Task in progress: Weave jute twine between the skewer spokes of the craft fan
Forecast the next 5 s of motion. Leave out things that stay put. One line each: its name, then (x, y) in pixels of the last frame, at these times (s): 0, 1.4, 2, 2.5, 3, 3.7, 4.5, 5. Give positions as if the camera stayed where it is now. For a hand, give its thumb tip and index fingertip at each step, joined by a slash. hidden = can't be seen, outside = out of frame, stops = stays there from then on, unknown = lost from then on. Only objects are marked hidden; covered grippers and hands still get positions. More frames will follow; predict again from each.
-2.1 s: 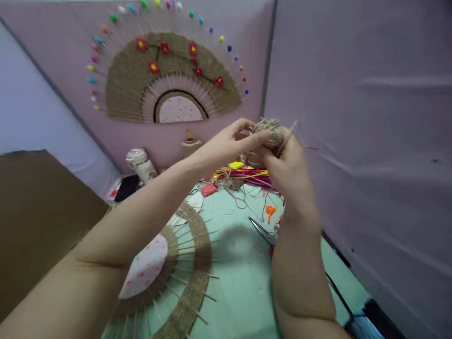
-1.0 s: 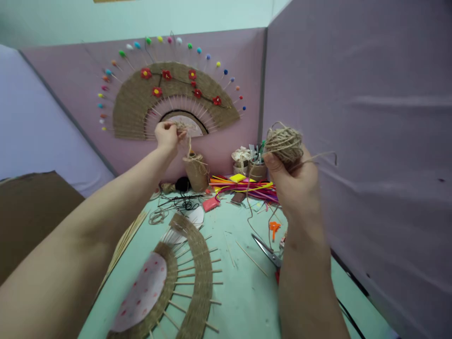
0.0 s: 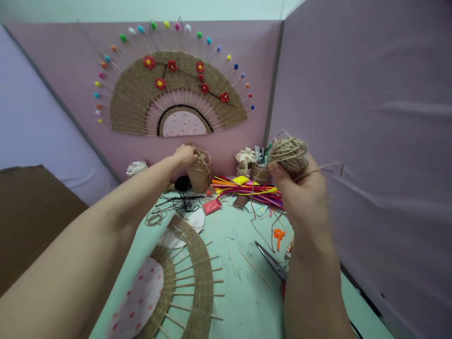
woven jute fan with bare skewer spokes: (166, 299) (166, 299) (166, 299) (166, 299) (166, 299) (166, 299) (166, 299) (168, 309)
loose bundle of jute twine: (289, 155) (394, 151) (351, 159) (399, 203) (402, 188) (280, 173) (227, 222) (226, 223)
left hand: (197, 158)/(197, 157) (231, 153)/(230, 153) unknown
right hand: (270, 162)/(278, 153) (388, 156)/(341, 166) (346, 164)/(300, 171) (379, 186)/(309, 186) (407, 174)/(336, 182) (266, 167)/(254, 176) (228, 220)/(226, 217) (198, 226)/(200, 224)

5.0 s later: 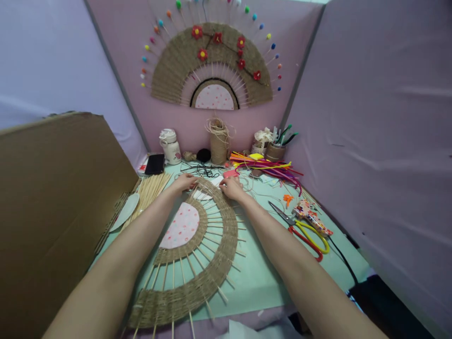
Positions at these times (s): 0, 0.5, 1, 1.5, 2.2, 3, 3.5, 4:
loose bundle of jute twine: (244, 186) (247, 187) (247, 187) (248, 188) (246, 185) (245, 184) (246, 183) (254, 185)
right hand: (221, 185)/(220, 185) (220, 184)/(221, 185) (226, 188)/(224, 185) (222, 190)/(229, 182) (222, 189)/(228, 183) (271, 178)/(270, 174) (311, 218)/(314, 210) (316, 220)/(315, 206)

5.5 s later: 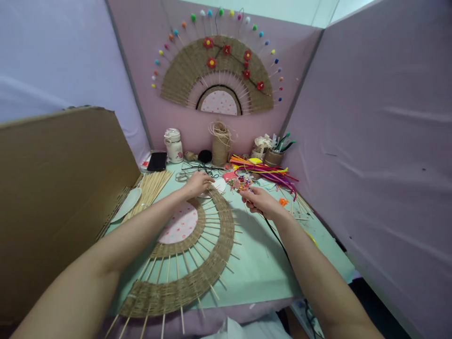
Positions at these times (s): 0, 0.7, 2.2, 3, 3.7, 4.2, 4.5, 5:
floral-patterned glue gun: (244, 186) (233, 188) stops
left hand: (210, 183)/(214, 183) (219, 189)/(221, 190) stops
right hand: (239, 191)/(243, 196) (228, 189)/(234, 197) (227, 191)/(235, 199) stops

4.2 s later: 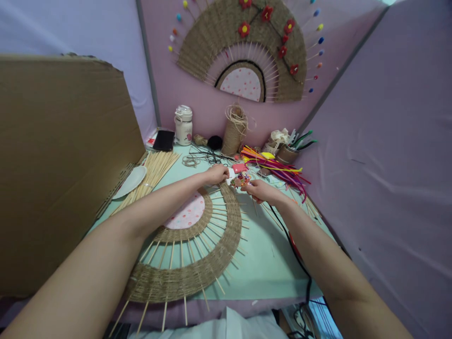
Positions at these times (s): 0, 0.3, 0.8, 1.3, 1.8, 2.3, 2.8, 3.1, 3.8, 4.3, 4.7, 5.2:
floral-patterned glue gun: (242, 183) (243, 183) (243, 183) (242, 183) (242, 183) (242, 183) (247, 182) (260, 177) (267, 188) (276, 190) (277, 192) (336, 199)
left hand: (226, 177)/(227, 179) (226, 177)/(227, 179) (227, 177)/(227, 179) (227, 177)/(227, 179) (227, 177)/(227, 179) (227, 177)/(227, 180) (227, 178)/(227, 180) (226, 177)/(229, 178) (248, 189)/(242, 185) (250, 190)/(245, 186) (250, 192)/(248, 185) (224, 177)/(221, 170)
right hand: (238, 186)/(246, 191) (240, 189)/(246, 191) (237, 186)/(246, 193) (236, 188)/(247, 193) (237, 189)/(247, 193) (237, 189)/(248, 193) (240, 186)/(247, 191) (252, 178)/(247, 185) (244, 198)/(242, 196) (249, 200)/(249, 200) (250, 201)/(250, 202) (307, 205)/(304, 205)

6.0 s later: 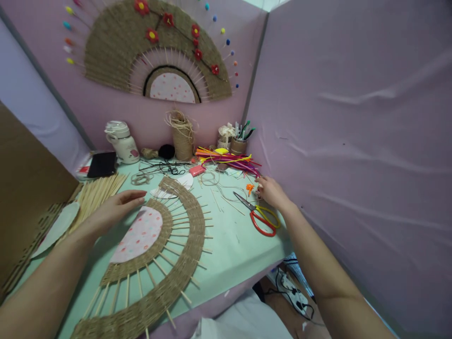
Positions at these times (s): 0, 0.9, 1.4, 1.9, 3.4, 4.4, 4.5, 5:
woven jute fan with bare skewer spokes: (155, 259) (155, 259) (150, 260) (155, 272) (165, 274) (166, 275) (166, 274) (162, 279)
left hand: (150, 198)/(148, 195) (147, 203)/(145, 201) (147, 208)/(143, 203) (154, 218)/(159, 204) (163, 218)/(168, 205) (162, 217)/(166, 203) stops
right hand: (261, 188)/(255, 182) (223, 159)/(226, 153) (189, 195)/(190, 192) (187, 196)/(186, 191) (196, 185)/(198, 188) (195, 190)/(198, 191) stops

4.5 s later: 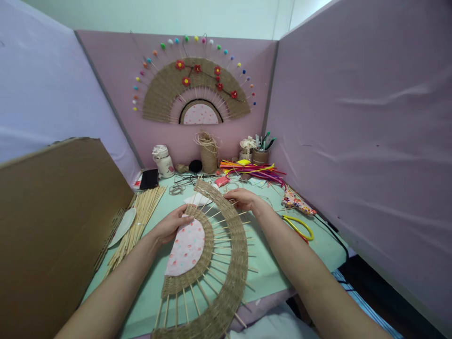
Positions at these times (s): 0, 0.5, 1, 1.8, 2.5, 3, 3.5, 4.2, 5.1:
woven jute fan with bare skewer spokes: (202, 267) (199, 271) (191, 265) stops
loose bundle of jute twine: hidden hidden (235, 188) (233, 183) (227, 184) (231, 189) stops
left hand: (197, 219)/(198, 208) (195, 217)/(199, 207) (188, 215)/(190, 207) (185, 211)/(183, 208) (182, 213)/(180, 207) (203, 195)/(207, 194) (206, 195)/(207, 197) stops
right hand: (222, 198)/(224, 198) (223, 199)/(223, 199) (250, 188)/(250, 190) (229, 187)/(227, 189) (222, 183)/(220, 185) (219, 194)/(216, 195) (215, 195)/(214, 196) (213, 196)/(210, 196) (213, 197)/(212, 199)

